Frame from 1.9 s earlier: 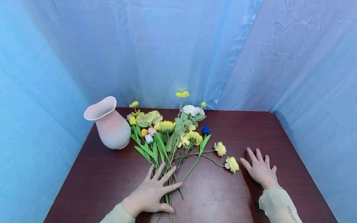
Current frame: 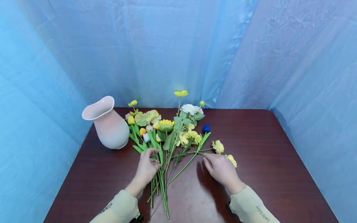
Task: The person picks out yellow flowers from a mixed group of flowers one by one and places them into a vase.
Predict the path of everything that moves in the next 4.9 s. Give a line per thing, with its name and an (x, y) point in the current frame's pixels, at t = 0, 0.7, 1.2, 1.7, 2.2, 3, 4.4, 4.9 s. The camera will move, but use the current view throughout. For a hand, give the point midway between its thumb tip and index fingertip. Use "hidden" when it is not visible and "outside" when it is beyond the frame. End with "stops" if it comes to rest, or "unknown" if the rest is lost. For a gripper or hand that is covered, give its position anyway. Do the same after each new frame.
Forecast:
pink tulip: (159, 149) (161, 150) (158, 147) (139, 141) (127, 149) stops
blue tulip: (199, 149) (199, 149) (199, 149) (199, 149) (199, 149) (199, 149) (199, 151) (207, 147)
left hand: (161, 158) (167, 158) (161, 154) (137, 154) (122, 163) (146, 162) (153, 169) (152, 171)
right hand: (204, 156) (208, 160) (214, 160) (221, 158) (224, 157) (228, 151) (194, 167) (208, 158)

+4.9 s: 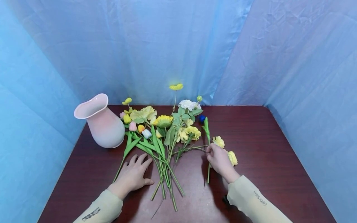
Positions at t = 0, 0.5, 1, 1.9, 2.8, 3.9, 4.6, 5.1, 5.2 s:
blue tulip: (209, 141) (237, 129) (251, 139) (253, 139) (254, 142) stops
white tulip: (161, 154) (161, 154) (161, 154) (161, 154) (161, 154) (162, 153) (176, 138) (213, 120) (221, 121)
right hand: (209, 153) (235, 142) (249, 149) (249, 146) (183, 172) (177, 173) (188, 159) (220, 145) (227, 145)

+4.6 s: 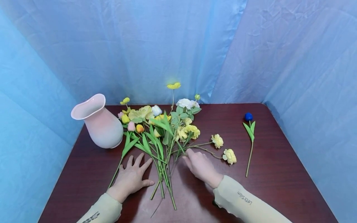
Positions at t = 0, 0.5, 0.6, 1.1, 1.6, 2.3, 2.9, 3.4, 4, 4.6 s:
white tulip: (175, 138) (212, 119) (219, 119) (240, 129) (242, 133) stops
orange-yellow tulip: (151, 151) (151, 151) (151, 151) (151, 151) (151, 151) (148, 151) (147, 151) (144, 152) (149, 150) (171, 152)
left hand: (154, 170) (153, 165) (153, 163) (155, 165) (156, 167) (155, 166) (150, 165) (143, 166) (147, 164) (164, 161)
right hand: (187, 158) (219, 143) (226, 143) (244, 151) (245, 153) (226, 151) (228, 156) (228, 156) unknown

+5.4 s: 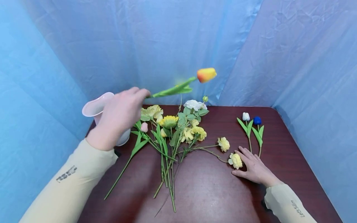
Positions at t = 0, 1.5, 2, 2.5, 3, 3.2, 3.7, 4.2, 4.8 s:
pink tulip: (135, 151) (135, 151) (135, 151) (135, 151) (135, 151) (135, 151) (134, 147) (134, 142) (129, 151)
orange-yellow tulip: (158, 95) (115, 97) stops
yellow tulip: (148, 138) (148, 138) (148, 138) (148, 138) (148, 138) (148, 138) (146, 136) (149, 135) (153, 131)
left hand: (144, 98) (111, 101) (108, 101) (139, 119) (153, 148) (154, 149) (151, 144) (154, 140) (159, 138)

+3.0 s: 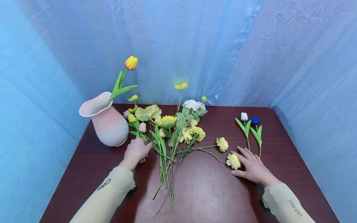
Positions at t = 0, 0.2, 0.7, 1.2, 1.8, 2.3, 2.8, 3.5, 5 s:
pink tulip: (134, 151) (134, 151) (133, 147) (132, 143) (127, 152) stops
yellow tulip: (146, 138) (146, 138) (144, 136) (148, 136) (152, 131) (143, 104) (105, 58) (104, 85) (108, 90)
left hand: (151, 148) (153, 149) (149, 145) (153, 140) (158, 138) (144, 111) (110, 67) (104, 91) (155, 143)

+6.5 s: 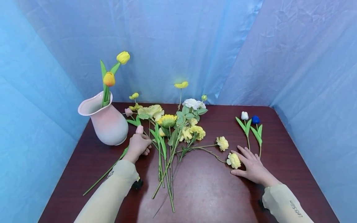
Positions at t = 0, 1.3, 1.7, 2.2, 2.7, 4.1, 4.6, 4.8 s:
pale yellow ruffled flower: (151, 113) (161, 80) (161, 59) (106, 31) (85, 29) (101, 59) (106, 61) (106, 61)
left hand: (151, 140) (147, 123) (129, 104) (99, 92) (91, 93) (95, 105) (95, 102) (98, 97)

